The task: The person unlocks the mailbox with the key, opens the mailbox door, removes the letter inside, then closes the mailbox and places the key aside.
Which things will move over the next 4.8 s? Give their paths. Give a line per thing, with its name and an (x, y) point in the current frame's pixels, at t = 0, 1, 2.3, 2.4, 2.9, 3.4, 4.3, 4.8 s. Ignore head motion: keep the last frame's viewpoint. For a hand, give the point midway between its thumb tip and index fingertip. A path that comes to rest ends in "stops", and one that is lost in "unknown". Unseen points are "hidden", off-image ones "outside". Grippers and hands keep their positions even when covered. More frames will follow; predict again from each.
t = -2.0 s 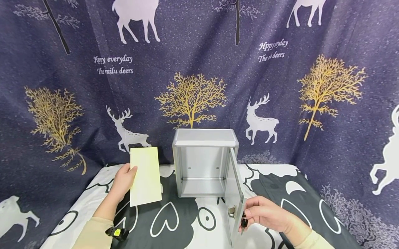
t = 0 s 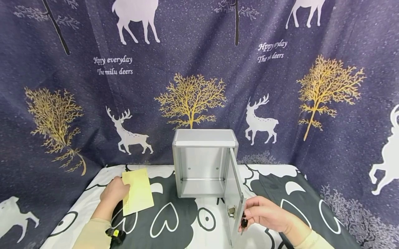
bunch of black-headed keys: (244, 221) (244, 221) (244, 222) (244, 222) (244, 222) (244, 221) (241, 221) (236, 221)
left hand: (121, 185) (126, 165) (162, 165) (163, 166) (173, 169) (174, 169) stops
right hand: (242, 216) (242, 216) (242, 216) (242, 216) (243, 216) (243, 217) (241, 217) (234, 217)

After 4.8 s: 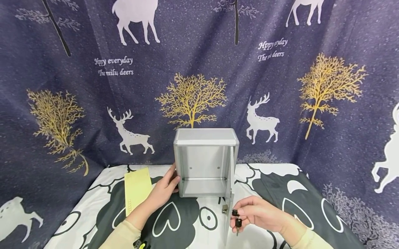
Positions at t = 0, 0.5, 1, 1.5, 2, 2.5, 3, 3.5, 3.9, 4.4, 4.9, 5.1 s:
silver mailbox door with red characters: (230, 196) (223, 194) (217, 190) (213, 187) (210, 183) (207, 180) (206, 177) (206, 176) (206, 174) stops
bunch of black-headed keys: (237, 220) (226, 218) (216, 214) (208, 210) (202, 205) (196, 200) (193, 195) (191, 192) (190, 190) (190, 187) stops
right hand: (236, 216) (225, 215) (214, 212) (205, 209) (199, 204) (192, 197) (189, 193) (187, 189) (186, 186) (186, 183) stops

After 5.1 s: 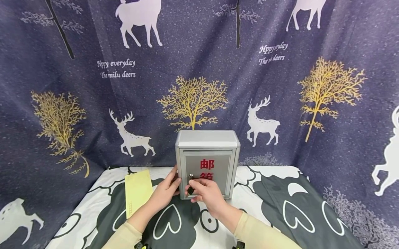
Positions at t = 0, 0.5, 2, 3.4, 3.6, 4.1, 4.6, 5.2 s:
bunch of black-headed keys: (191, 187) (191, 187) (192, 185) (192, 183) (192, 183) (191, 183) (191, 185) (195, 195)
right hand: (187, 183) (187, 182) (188, 183) (189, 184) (189, 184) (189, 184) (189, 188) (192, 192)

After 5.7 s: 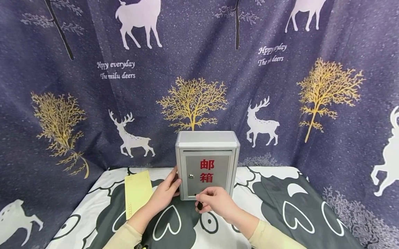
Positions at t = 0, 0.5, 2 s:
bunch of black-headed keys: (199, 203) (201, 211) (208, 214)
right hand: (195, 200) (197, 210) (211, 213)

